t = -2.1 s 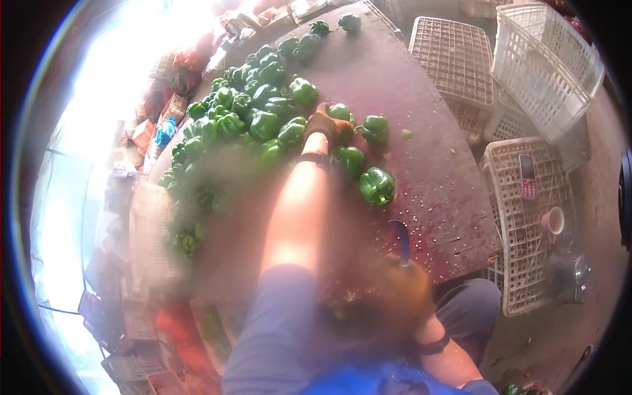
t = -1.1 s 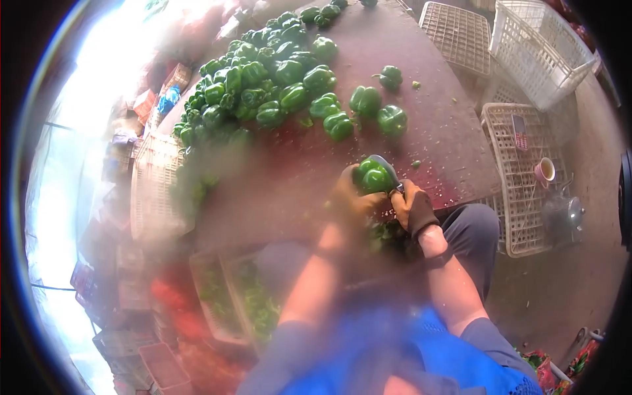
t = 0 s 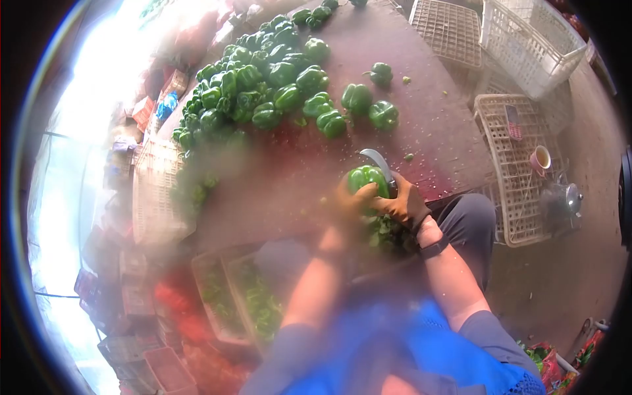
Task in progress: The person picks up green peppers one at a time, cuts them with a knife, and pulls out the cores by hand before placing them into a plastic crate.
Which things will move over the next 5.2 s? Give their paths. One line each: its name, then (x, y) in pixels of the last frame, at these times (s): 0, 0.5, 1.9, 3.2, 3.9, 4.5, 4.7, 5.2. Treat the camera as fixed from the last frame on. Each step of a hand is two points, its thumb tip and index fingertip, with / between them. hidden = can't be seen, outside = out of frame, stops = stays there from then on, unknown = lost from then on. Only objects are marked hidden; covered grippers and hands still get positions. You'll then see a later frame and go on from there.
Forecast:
curved knife: (385, 171) (402, 176) (391, 170) (370, 183) (383, 167) (403, 163) (406, 157) (405, 155)
green bell pepper: (367, 184) (371, 187) (362, 178) (330, 180) (260, 272) hidden hidden hidden
green bell pepper: (357, 98) (357, 98) (357, 98) (357, 98) (357, 98) (357, 98) (358, 95) (355, 129)
left hand: (371, 186)/(370, 173) (357, 191)/(365, 183) (375, 197)/(375, 180) (308, 197)/(310, 184) (215, 275)/(221, 272) (345, 119)/(332, 105) (366, 97)/(343, 78) (370, 136)/(341, 112)
right hand: (372, 198)/(377, 175) (386, 189)/(385, 180) (378, 186)/(381, 179) (378, 197)/(370, 182) (377, 185)/(373, 177) (392, 175)/(388, 171) (397, 173)/(395, 167) (400, 171)/(398, 160)

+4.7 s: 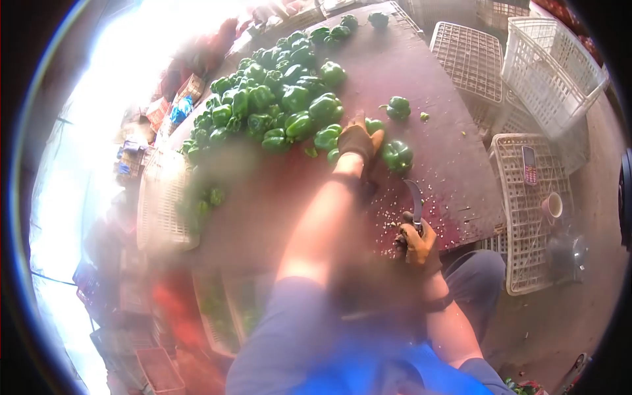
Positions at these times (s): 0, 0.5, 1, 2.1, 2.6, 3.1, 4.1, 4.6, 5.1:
curved knife: (417, 207) (415, 205) (389, 218) (394, 223) (403, 232) (405, 226) (409, 221) (399, 213) (320, 256)
green bell pepper: (372, 130) (366, 172) (369, 215) (377, 234) (375, 239) (378, 232) (391, 226) (375, 229) (359, 245)
left hand: (381, 135)/(358, 111) (381, 184)/(353, 155) (376, 226)/(359, 208) (376, 236)/(375, 223) (363, 238)/(368, 231) (359, 220)/(366, 212) (386, 251)/(392, 235) (370, 239)/(352, 216) (342, 252)/(338, 229)
right hand: (405, 224)/(404, 216) (408, 223)/(408, 209) (388, 235)/(393, 214) (376, 251)/(376, 232) (381, 250)/(380, 233) (394, 231)/(386, 229) (392, 237)/(394, 221) (390, 229)/(391, 222) (374, 255)/(369, 238)

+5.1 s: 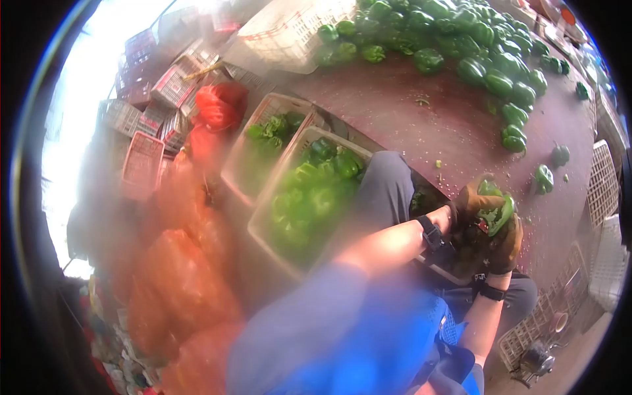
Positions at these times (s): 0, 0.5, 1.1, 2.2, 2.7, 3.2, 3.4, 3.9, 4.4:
curved knife: (482, 186) (398, 138) (538, 194) (540, 195) (506, 190) (489, 196) (508, 196) (524, 198) (526, 208)
green bell pepper: (494, 205) (337, 157) hidden hidden hidden hidden hidden hidden hidden
green bell pepper: (515, 116) (515, 116) (515, 116) (506, 104) (496, 173) (487, 166) (494, 163) (504, 193) (504, 195)
left hand: (501, 200)/(499, 180) (336, 145)/(334, 118) (353, 159)/(344, 148) (513, 120)/(509, 99) (502, 188)/(497, 162) (492, 165)/(489, 156) (494, 160)/(499, 159) (508, 190)/(506, 180) (501, 188)/(503, 187)
right hand: (505, 223)/(507, 208) (391, 159)/(387, 148) (529, 198)/(523, 188) (533, 203)/(529, 196) (504, 200)/(506, 191) (487, 212)/(489, 203) (497, 206)/(500, 198) (505, 204)/(508, 193) (515, 207)/(510, 202)

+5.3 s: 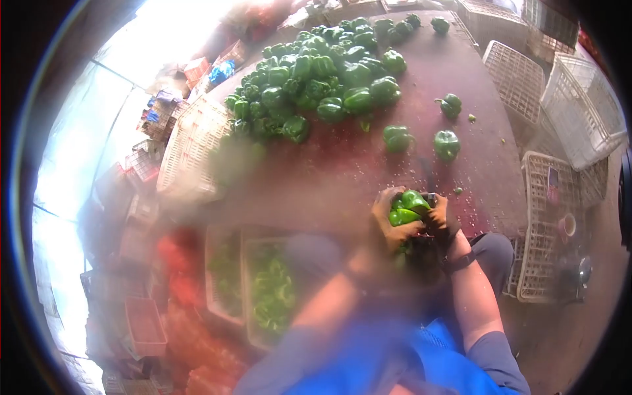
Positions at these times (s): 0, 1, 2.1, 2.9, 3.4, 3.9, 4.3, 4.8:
curved knife: (431, 197) (419, 197) (406, 200) (418, 193) (449, 176) (432, 186) (440, 191) (446, 186)
green bell pepper: (408, 208) (400, 221) (230, 234) hidden hidden hidden hidden hidden
green bell pepper: (397, 138) (397, 138) (397, 138) (397, 138) (396, 145) (419, 177) (428, 176) (424, 193)
left hand: (414, 222)/(401, 191) (393, 215)/(406, 206) (220, 235)/(223, 225) (355, 153)/(347, 140) (402, 139)/(391, 129) (422, 186)/(411, 166) (430, 181)/(421, 165) (417, 194)/(412, 175)
right hand: (410, 211)/(409, 197) (404, 222)/(404, 199) (399, 226)/(397, 218) (410, 213)/(412, 208) (438, 189)/(438, 185) (429, 199)/(432, 191) (437, 199)/(439, 198) (431, 199)/(433, 190)

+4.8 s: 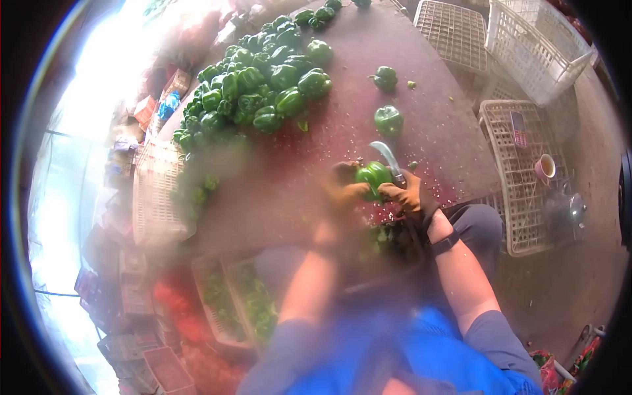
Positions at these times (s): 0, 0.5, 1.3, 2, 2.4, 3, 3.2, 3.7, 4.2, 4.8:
curved knife: (394, 166) (398, 174) (393, 180) (384, 181) (395, 175) (387, 173) (382, 177) (382, 182) (380, 191) (374, 198)
green bell pepper: (374, 180) (372, 193) (370, 209) (359, 200) (366, 191) (369, 204) (365, 204) (360, 203) (356, 217) (315, 213)
left hand: (363, 184)/(354, 166) (364, 194)/(366, 183) (354, 212)/(374, 196) (348, 209)/(345, 204) (372, 202)/(355, 191) (369, 207)/(363, 186) (364, 203)/(365, 189) (354, 198)/(356, 188) (347, 212)/(362, 203) (308, 212)/(312, 202)
right hand: (381, 184)/(383, 174) (377, 196)/(377, 179) (381, 201)/(377, 197) (371, 202)/(371, 198) (374, 192)/(375, 185) (377, 203)/(374, 186) (372, 206)/(372, 180) (370, 201)/(368, 193) (368, 214)/(370, 214) (370, 216)/(377, 218)

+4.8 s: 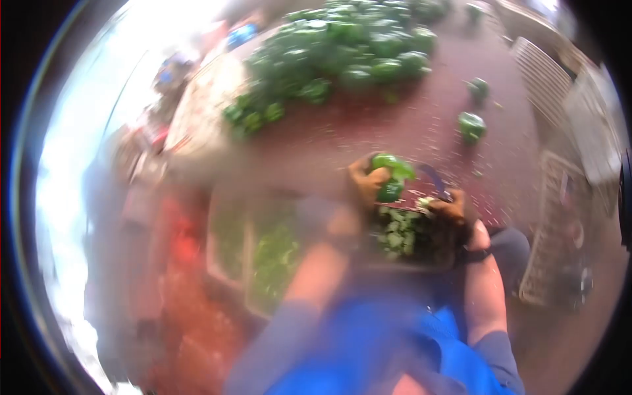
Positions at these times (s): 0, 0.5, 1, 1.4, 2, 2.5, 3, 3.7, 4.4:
curved knife: (440, 188) (424, 196) (462, 169) (499, 165) (481, 171) (481, 177) (485, 175) (470, 173) (462, 179)
green bell pepper: (391, 176) (224, 202) hidden hidden hidden hidden hidden hidden hidden
green bell pepper: (471, 126) (471, 126) (471, 126) (471, 129) (474, 167) (459, 153) (456, 183) (444, 184) (436, 190)
left hand: (388, 172)/(395, 164) (208, 207)/(222, 198) (337, 137)/(336, 130) (469, 120)/(450, 109) (470, 168)/(469, 154) (451, 151)/(447, 142) (456, 183)/(459, 175) (444, 188)/(445, 178) (438, 190)/(447, 180)
right hand: (431, 202)/(434, 207) (419, 213)/(422, 213) (453, 183)/(451, 179) (488, 177)/(485, 171) (478, 184)/(481, 174) (469, 190)/(470, 183) (467, 186)/(464, 181) (451, 187)/(451, 187) (446, 199)/(445, 193)

